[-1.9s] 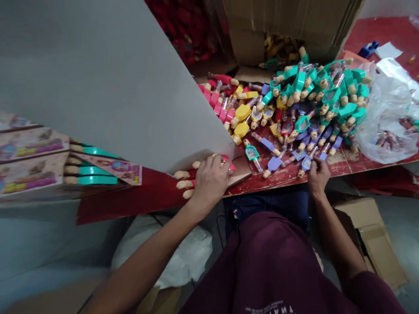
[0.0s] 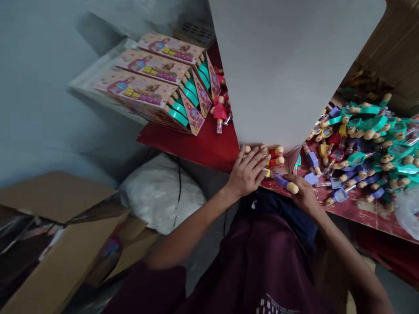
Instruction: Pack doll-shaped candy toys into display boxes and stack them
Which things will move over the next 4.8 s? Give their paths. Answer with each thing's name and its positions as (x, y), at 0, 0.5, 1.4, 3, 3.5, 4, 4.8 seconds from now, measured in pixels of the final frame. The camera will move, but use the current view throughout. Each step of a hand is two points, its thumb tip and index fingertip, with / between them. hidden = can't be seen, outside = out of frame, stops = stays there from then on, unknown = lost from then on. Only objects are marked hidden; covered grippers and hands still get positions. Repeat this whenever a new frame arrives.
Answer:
purple doll candy toy: (283, 182) (277, 173) (274, 172) (256, 171) stops
teal doll candy toy: (357, 159) (357, 159) (357, 159) (357, 159) (357, 159) (356, 157) (303, 185)
left hand: (266, 172)/(271, 157) (266, 172)/(272, 157) (265, 171)/(271, 156) (214, 169)/(199, 151) (322, 176)/(324, 170) (347, 164)/(349, 156) (255, 168)/(261, 148)
right hand: (289, 187)/(282, 179) (283, 176)/(278, 172) (278, 175)/(278, 166) (294, 182)/(290, 168) unknown

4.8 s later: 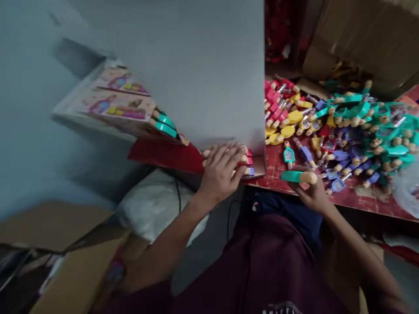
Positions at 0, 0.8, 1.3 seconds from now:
teal doll candy toy: (296, 177) (261, 167) (258, 156)
right hand: (290, 182)/(292, 174) (267, 168)/(257, 161) (261, 158)/(257, 147)

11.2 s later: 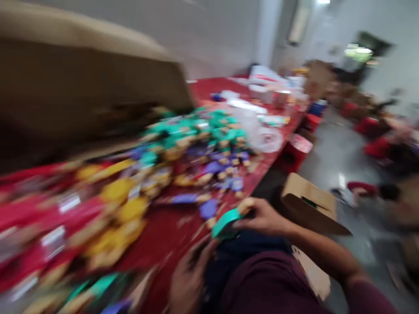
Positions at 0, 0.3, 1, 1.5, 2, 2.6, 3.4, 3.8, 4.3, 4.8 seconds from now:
pink printed display box with lid: (98, 295) (98, 295) (98, 295) (98, 295) (98, 295) (98, 295) outside (105, 313) (72, 300) (66, 295)
teal doll candy toy: (228, 222) (151, 233) (100, 303) (81, 295) (76, 299) (59, 300) outside hidden hidden hidden
left hand: (220, 236)/(219, 232) outside outside/(55, 293) outside/(49, 295) (91, 313)/(48, 293) outside/(61, 302) unknown
right hand: (225, 234)/(235, 221) (178, 226)/(178, 212) (149, 265)/(123, 289) (125, 268)/(105, 276) (119, 272)/(106, 275) (90, 287)/(95, 279) outside (106, 309)/outside outside outside

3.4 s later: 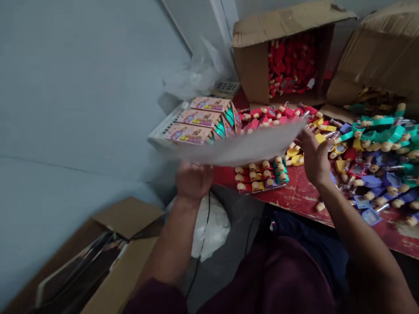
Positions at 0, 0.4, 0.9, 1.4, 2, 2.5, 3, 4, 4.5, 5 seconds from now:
pink printed display box with lid: (259, 167) (264, 182) (266, 167) (266, 164) (276, 165) (278, 164) (274, 164) (193, 161) (195, 156) (197, 150)
left hand: (183, 141)/(214, 152) (258, 199)/(256, 180) (279, 197)/(275, 187) (278, 192)/(279, 186) (255, 183)/(254, 180) (255, 181)/(250, 175) (231, 167)/(232, 157) (173, 159)/(170, 156) unknown
right hand: (315, 137)/(293, 126) (274, 188)/(267, 170) (268, 176)/(269, 162) (269, 179)/(269, 160) (277, 179)/(272, 161) (277, 178)/(273, 161) (260, 176)/(255, 156) (185, 169)/(180, 152) (260, 222)/(258, 217) (298, 232)/(296, 223)

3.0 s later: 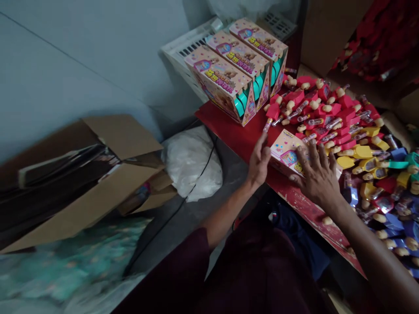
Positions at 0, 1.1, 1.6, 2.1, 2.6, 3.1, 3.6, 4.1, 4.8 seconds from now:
pink printed display box with lid: (301, 160) (210, 110) (216, 106) (222, 100) (229, 94) stops
left hand: (266, 149)/(267, 134) (196, 104)/(191, 96) unknown
right hand: (292, 173)/(298, 148) (210, 126)/(209, 99) (265, 214)/(263, 206) (297, 238)/(297, 228) (325, 287)/(318, 274) (301, 248)/(296, 237) (290, 157)/(293, 155) (253, 24)/(261, 5) unknown

